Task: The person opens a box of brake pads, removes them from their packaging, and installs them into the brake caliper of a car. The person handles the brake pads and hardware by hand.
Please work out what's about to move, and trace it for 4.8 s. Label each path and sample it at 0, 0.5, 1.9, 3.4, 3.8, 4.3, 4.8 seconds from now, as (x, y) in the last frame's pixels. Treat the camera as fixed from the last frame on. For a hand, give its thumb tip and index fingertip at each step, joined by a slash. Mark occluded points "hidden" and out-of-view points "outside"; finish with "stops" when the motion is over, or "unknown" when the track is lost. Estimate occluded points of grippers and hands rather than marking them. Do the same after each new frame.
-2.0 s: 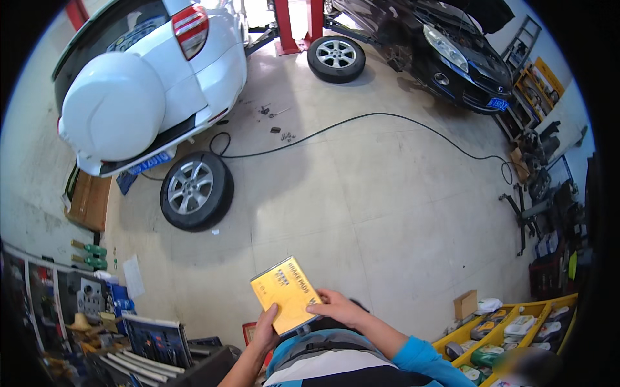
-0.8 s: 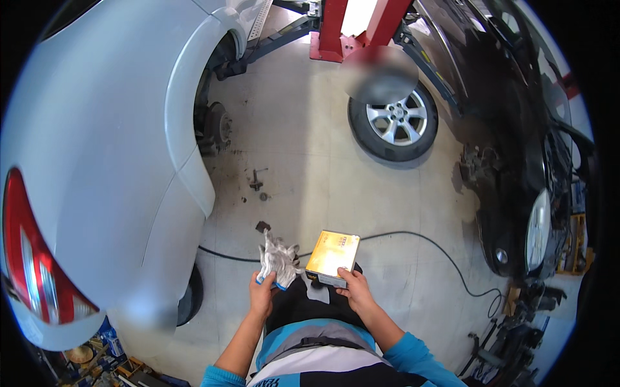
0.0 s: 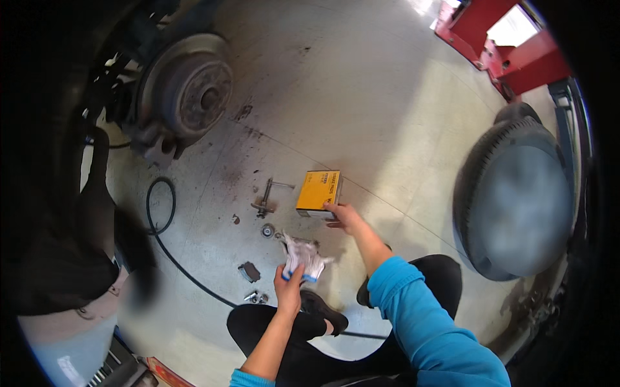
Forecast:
white work gloves with blue cuffs: (304, 258) (276, 221) (302, 230) (357, 183) (320, 189) (319, 209) hidden
left hand: (300, 267)/(292, 261) (270, 224)/(274, 211) (294, 236)/(300, 225) (360, 159)/(346, 160) (323, 179)/(329, 167) (316, 208)/(319, 196) (297, 205)/(311, 193)
right hand: (324, 206)/(326, 213) (297, 236)/(305, 216) (302, 256)/(294, 253) (420, 82)/(396, 84) (321, 205)/(326, 193) (307, 251)/(316, 242) (311, 271)/(314, 267)

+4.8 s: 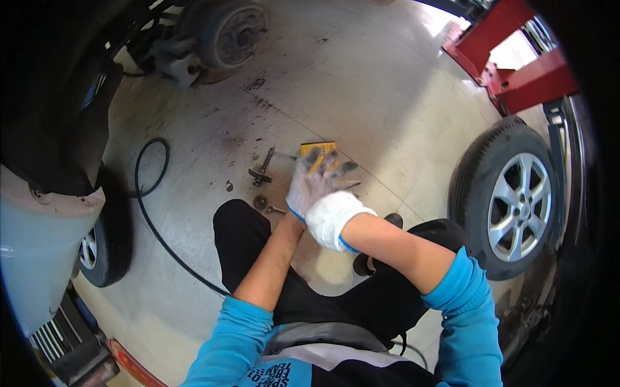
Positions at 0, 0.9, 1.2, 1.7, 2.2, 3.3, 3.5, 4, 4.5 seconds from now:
yellow and black brake pad box: (318, 155) (313, 159) (309, 164) (293, 182) (248, 180) (252, 184) (244, 190) (227, 195) (227, 190)
silver combination wrench: (276, 210) (276, 210) (276, 210) (276, 210) (276, 210) (213, 156) (164, 181) (203, 157) (233, 157)
left hand: (309, 154)/(322, 149) (338, 173)/(303, 157) (319, 166)/(293, 164) (283, 193)/(292, 184) (249, 185)/(227, 185) (188, 195)/(207, 164) (175, 196)/(201, 164) (182, 213)/(193, 183) (181, 206)/(193, 176)
right hand: (317, 230)/(320, 228) (303, 151)/(311, 147) (313, 130)/(319, 121) (269, 151)/(275, 150) (295, 193)/(300, 191) (306, 139)/(272, 112) (287, 156)/(255, 129) (274, 165)/(267, 152) (269, 179)/(256, 169)

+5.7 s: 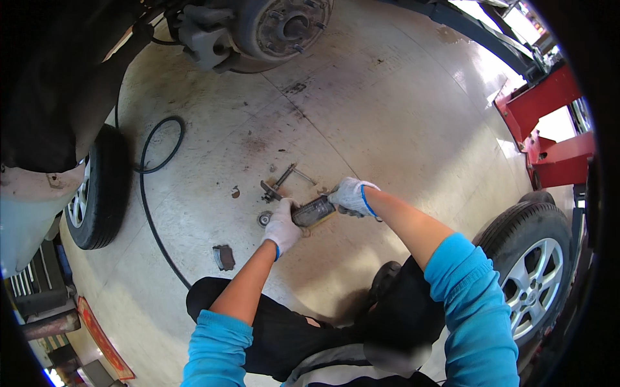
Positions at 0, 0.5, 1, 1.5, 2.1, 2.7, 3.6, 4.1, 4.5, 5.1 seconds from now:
yellow and black brake pad box: (313, 213) (292, 211) (294, 217) (296, 215) (301, 212) (311, 204) (317, 205) (322, 199) (327, 204) (313, 210)
silver combination wrench: (329, 193) (333, 194) (314, 208) (311, 209) (323, 169) (313, 184) (317, 165) (319, 175) (316, 178) (317, 182)
clear plastic wrapper: hidden hidden hidden hidden hidden hidden hidden hidden (317, 204) (312, 220)
left hand: (304, 228)/(292, 203) (285, 213)/(281, 187) (281, 211)/(287, 197) (284, 213)/(288, 198) (294, 221)/(292, 201) (304, 217)/(304, 190) (319, 221)/(307, 192) (322, 218)/(315, 210) (323, 213)/(315, 206) (317, 232)/(318, 230)
right hand: (328, 198)/(336, 207) (332, 199)/(341, 201) (316, 213)/(321, 214) (315, 211)/(322, 213) (324, 180)/(327, 184) (313, 204)/(329, 198) (326, 175)/(330, 171) (331, 186)/(335, 184) (329, 191)/(332, 187) (324, 194)/(327, 191)

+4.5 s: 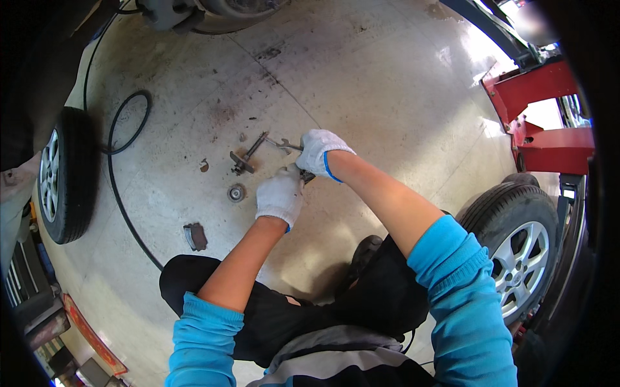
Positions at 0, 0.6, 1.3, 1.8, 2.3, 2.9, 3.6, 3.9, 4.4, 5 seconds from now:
yellow and black brake pad box: (304, 174) (288, 181) (281, 190) (267, 200) (281, 198) (302, 144) (262, 148) (258, 160) (288, 160) (293, 182)
silver combination wrench: (292, 146) (294, 151) (284, 162) (253, 204) (305, 191) (316, 127) (325, 130) (311, 126) (327, 121) (268, 161)
clear plastic wrapper: (294, 174) (287, 193) (265, 215) (244, 204) (257, 183) (246, 180) hidden hidden hidden (229, 193)
left hand: (300, 184)/(291, 176) (294, 205)/(295, 203) (265, 215)/(259, 210) (254, 205)/(254, 200) (248, 180)/(245, 180) (219, 180)/(215, 177) (219, 150)/(241, 140) (226, 150)/(244, 145) (253, 148)/(274, 148) (283, 220)/(277, 214)
right hand: (306, 159)/(309, 156) (301, 163)/(304, 160) (298, 169)/(295, 160) (289, 203)/(276, 191) (321, 202)/(312, 170) (329, 157)/(331, 126) (293, 141)/(299, 147) (291, 158)/(303, 152) (302, 143)/(302, 146) (269, 177)/(275, 181)

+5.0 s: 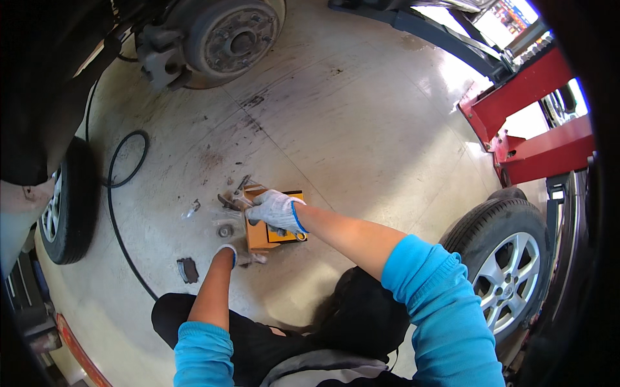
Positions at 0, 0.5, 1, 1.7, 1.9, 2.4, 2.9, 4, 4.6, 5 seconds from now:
yellow and black brake pad box: (274, 223) (246, 222) (234, 220) (262, 226) (266, 227) (248, 272) stops
silver combination wrench: (249, 204) (264, 211) (261, 224) (312, 237) (304, 216) (292, 202) hidden hidden (266, 207) (374, 280)
white gloves with orange trim: hidden hidden hidden (290, 220) (290, 224) (266, 240) (271, 244) (282, 247) (242, 280) (262, 262)
sealed pack of brake pads: hidden hidden hidden (256, 219) (256, 219) (256, 219) (261, 228) (256, 241) (152, 281) (195, 285)
left hand: (267, 257)/(262, 252) (250, 236)/(248, 228) (251, 236)/(253, 221) (285, 236)/(269, 220) (288, 239)/(277, 220) (269, 241)/(260, 231) (272, 252)/(260, 249) (279, 261)/(274, 260) (236, 299)/(227, 288) (265, 270)/(268, 265)
right hand: (250, 218)/(256, 222) (276, 215)/(276, 213) (281, 225)/(272, 220) (326, 235)/(318, 237) (309, 226)/(306, 226) (297, 211)/(299, 208) (294, 233)/(273, 207) (306, 228)/(297, 214) (270, 244)/(271, 227) (339, 248)/(335, 213)

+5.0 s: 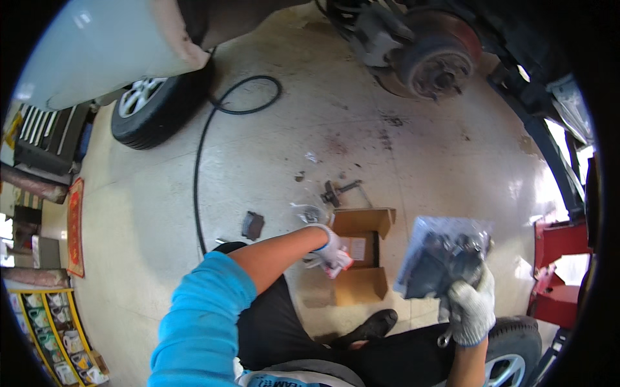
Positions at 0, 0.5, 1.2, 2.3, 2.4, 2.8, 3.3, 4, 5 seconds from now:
silver combination wrench: (455, 319) (442, 319) (446, 315) (452, 232) (452, 223) (444, 234) (432, 246) (434, 231) (403, 231)
white gloves with orange trim: (334, 261) (356, 247) (296, 183) hidden hidden hidden hidden hidden hidden
sealed pack of brake pads: (443, 258) (456, 238) (453, 259) (411, 385) outside hidden (564, 205) (390, 183) (371, 184)
left hand: (334, 269)/(336, 266) (352, 258)/(344, 244) (291, 197)/(292, 187) (72, 184)/(82, 172) (157, 207)/(170, 187) (377, 209)/(376, 198) (371, 197)/(379, 199) (324, 163)/(355, 178) (320, 166)/(340, 174)
right hand: (454, 283)/(452, 257) (453, 263)/(447, 250) (461, 256)/(453, 245) (431, 230)/(429, 217) (426, 234)/(424, 225) (442, 251)/(435, 234) (420, 237)/(409, 247) (417, 234)/(412, 232) (401, 244)/(407, 233)

